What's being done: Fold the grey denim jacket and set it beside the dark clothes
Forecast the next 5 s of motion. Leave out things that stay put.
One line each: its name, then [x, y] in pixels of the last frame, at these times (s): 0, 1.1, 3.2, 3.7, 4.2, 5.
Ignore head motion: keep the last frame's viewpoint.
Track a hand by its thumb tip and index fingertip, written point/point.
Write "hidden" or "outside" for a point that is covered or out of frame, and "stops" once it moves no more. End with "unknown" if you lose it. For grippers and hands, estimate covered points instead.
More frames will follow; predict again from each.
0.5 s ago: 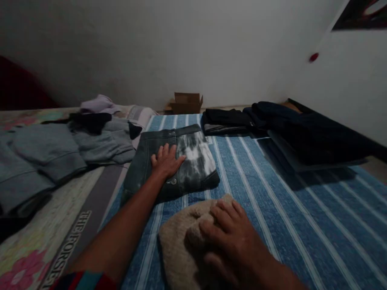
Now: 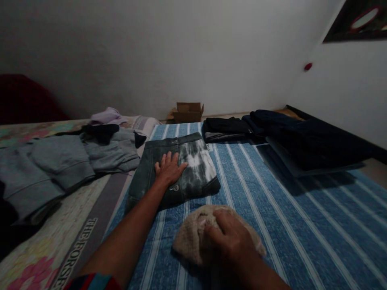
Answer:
right hand: [210, 235]/[205, 229] [290, 188]/[288, 179] [184, 160]/[187, 156] [220, 164]/[221, 167] [210, 174]/[208, 174] [197, 188]/[196, 181]

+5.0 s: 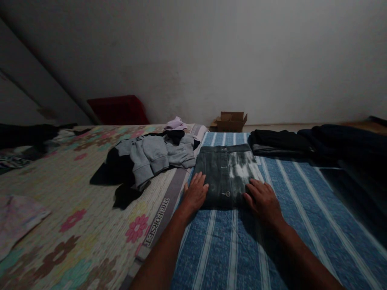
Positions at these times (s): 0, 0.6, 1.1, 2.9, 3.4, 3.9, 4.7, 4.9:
grey denim jacket: [226, 176] [226, 176] [226, 176] [224, 178] [226, 135] [241, 209] [244, 205] [243, 204]
left hand: [205, 186]/[206, 177] [216, 174]/[213, 168] [225, 168]/[216, 160] [206, 152]/[205, 155] [196, 134]/[192, 125] [196, 237]/[209, 231] [226, 245]/[230, 234] [270, 256]/[276, 249]
right hand: [247, 194]/[245, 187] [245, 194]/[244, 186] [245, 194]/[243, 186] [245, 158]/[245, 161] [264, 137]/[262, 133] [295, 215]/[287, 214] [307, 225]/[300, 223] [307, 221]/[301, 221]

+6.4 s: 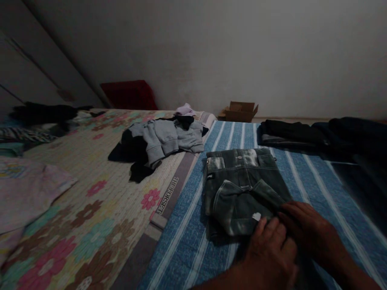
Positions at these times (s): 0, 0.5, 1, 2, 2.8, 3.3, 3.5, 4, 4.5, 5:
left hand: [299, 265]/[295, 239] [229, 218]/[229, 211] [230, 215]/[234, 215] [227, 217]/[236, 213] [235, 204]/[236, 190] [231, 208]/[236, 194] [231, 208]/[238, 195] [231, 209]/[239, 196] [233, 204]/[236, 192] [230, 208]/[238, 194]
right hand: [282, 217]/[279, 212] [251, 195]/[245, 196] [239, 192]/[240, 195] [243, 187]/[247, 189] [241, 191]/[241, 190] [242, 190]/[242, 189] [244, 188]/[245, 190] [241, 199]/[241, 197] [242, 197]/[243, 198] [240, 197]/[240, 197]

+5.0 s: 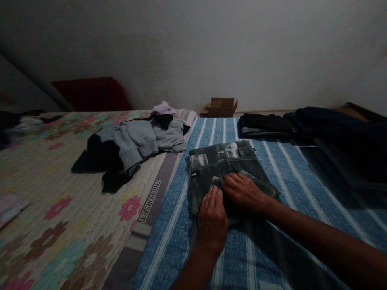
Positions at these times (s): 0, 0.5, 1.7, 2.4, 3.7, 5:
left hand: [215, 204]/[222, 189] [215, 205]/[220, 190] [214, 199]/[218, 188] [216, 184]/[213, 181] [223, 184]/[221, 179] [225, 188]/[226, 181]
right hand: [224, 191]/[225, 192] [221, 193]/[221, 195] [222, 189]/[224, 193] [226, 185]/[226, 191] [227, 177]/[226, 173] unknown

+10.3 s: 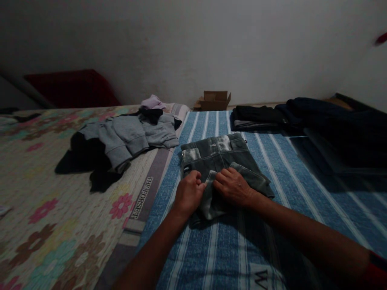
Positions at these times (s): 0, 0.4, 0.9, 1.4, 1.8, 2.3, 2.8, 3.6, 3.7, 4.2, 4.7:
grey denim jacket: [222, 178] [222, 177] [222, 177] [223, 177] [222, 177] [223, 177] [222, 178] [221, 175] [220, 175] [219, 172] [219, 171]
left hand: [203, 184]/[203, 179] [212, 197]/[212, 198] [207, 199]/[212, 196] [207, 198]/[212, 198] [204, 200]/[211, 197] [203, 205]/[211, 191] [204, 206]/[209, 189] [204, 203]/[205, 191] [205, 203]/[206, 190] [224, 188]/[230, 183] [237, 174]/[236, 174]
right hand: [214, 184]/[218, 188] [212, 185]/[216, 189] [210, 188]/[213, 190] [209, 188]/[214, 191] [210, 190]/[215, 191] [213, 187]/[216, 189] [220, 183]/[216, 185] [222, 179]/[222, 186] [225, 180]/[225, 185] [258, 191]/[258, 184] [256, 185]/[256, 187]

